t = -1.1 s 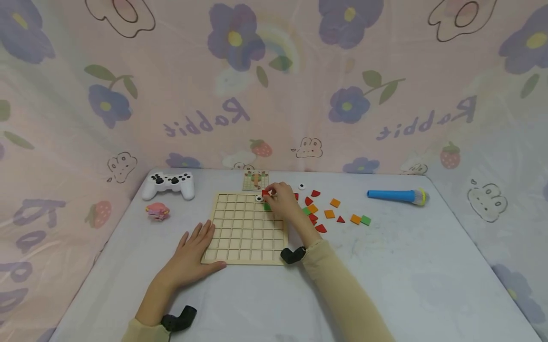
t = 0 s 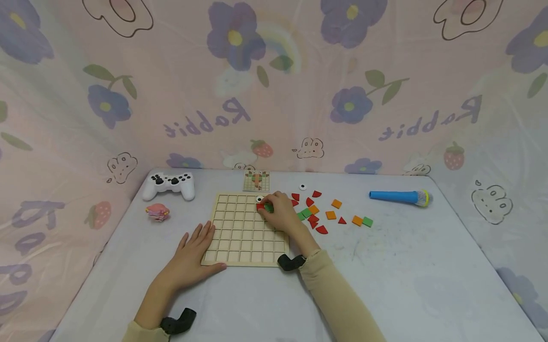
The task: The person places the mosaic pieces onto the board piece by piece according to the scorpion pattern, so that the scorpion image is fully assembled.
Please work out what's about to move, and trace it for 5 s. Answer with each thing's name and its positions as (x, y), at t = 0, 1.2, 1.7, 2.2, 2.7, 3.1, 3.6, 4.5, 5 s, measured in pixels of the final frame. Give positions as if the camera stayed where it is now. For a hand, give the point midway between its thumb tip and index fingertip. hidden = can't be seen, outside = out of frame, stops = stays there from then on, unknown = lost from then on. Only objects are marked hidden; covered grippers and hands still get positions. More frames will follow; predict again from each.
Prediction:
right hand: (261, 208) (262, 207) (284, 195) (324, 194) (334, 198) (335, 202) (334, 204) (321, 194) (307, 187)

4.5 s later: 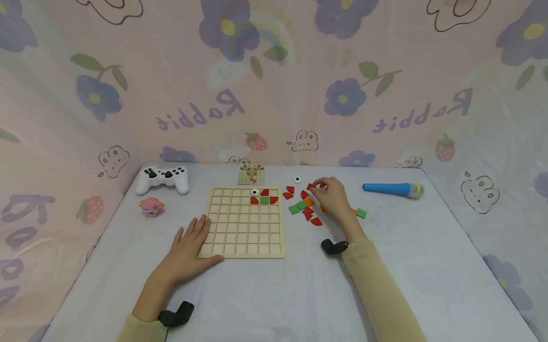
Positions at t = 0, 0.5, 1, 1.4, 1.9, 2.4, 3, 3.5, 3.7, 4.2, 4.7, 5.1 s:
white eye mosaic piece: (298, 180) (298, 180) (301, 181) (301, 181) (299, 181) (274, 176) (240, 184) (238, 191) stops
right hand: (315, 188) (301, 181) (303, 181) (303, 181) (300, 182) (275, 176) (240, 185) (237, 192) (237, 192) (236, 192) (237, 190) (258, 174)

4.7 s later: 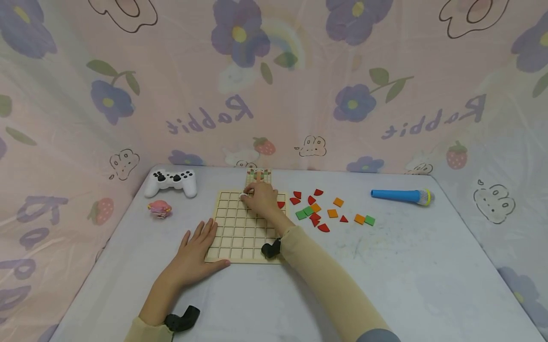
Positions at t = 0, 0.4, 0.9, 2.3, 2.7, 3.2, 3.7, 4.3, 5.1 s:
right hand: (244, 193) (265, 179) (303, 192) (312, 209) (312, 209) (324, 204) (315, 197) stops

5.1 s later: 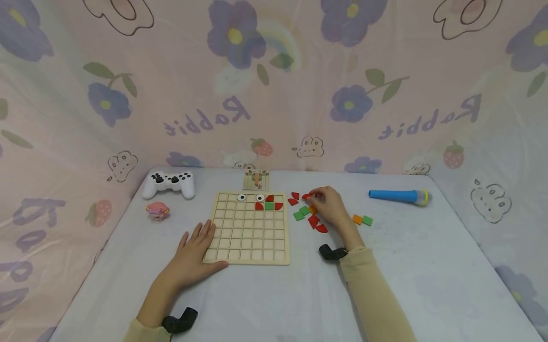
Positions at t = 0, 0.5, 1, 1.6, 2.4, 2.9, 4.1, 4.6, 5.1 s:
red quarter-circle mosaic piece: (307, 197) (285, 191) (251, 191) (241, 202) stops
right hand: (311, 197) (289, 192) (255, 192) (242, 203) (242, 206) (248, 202) (323, 194) stops

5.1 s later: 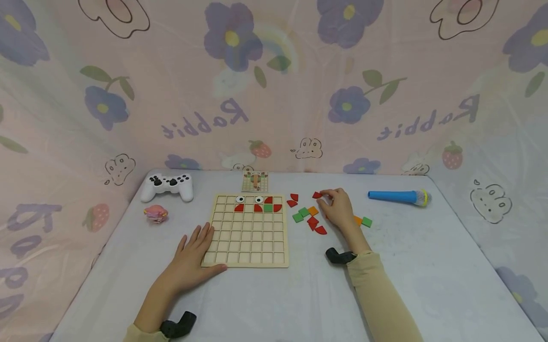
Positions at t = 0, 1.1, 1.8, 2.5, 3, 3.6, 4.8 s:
green square mosaic piece: (304, 212) (304, 212) (302, 211) (306, 202) (292, 195) (244, 192) (230, 207)
right hand: (323, 197) (318, 197) (308, 213) (311, 204) (296, 198) (247, 194) (232, 207)

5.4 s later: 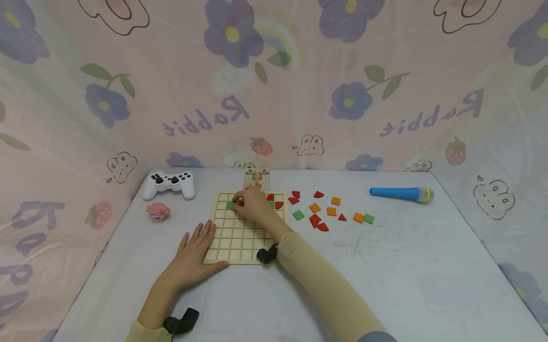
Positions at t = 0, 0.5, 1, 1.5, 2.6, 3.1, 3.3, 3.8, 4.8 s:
right hand: (233, 205) (235, 201) (289, 192) (324, 191) (321, 196) (324, 193) stops

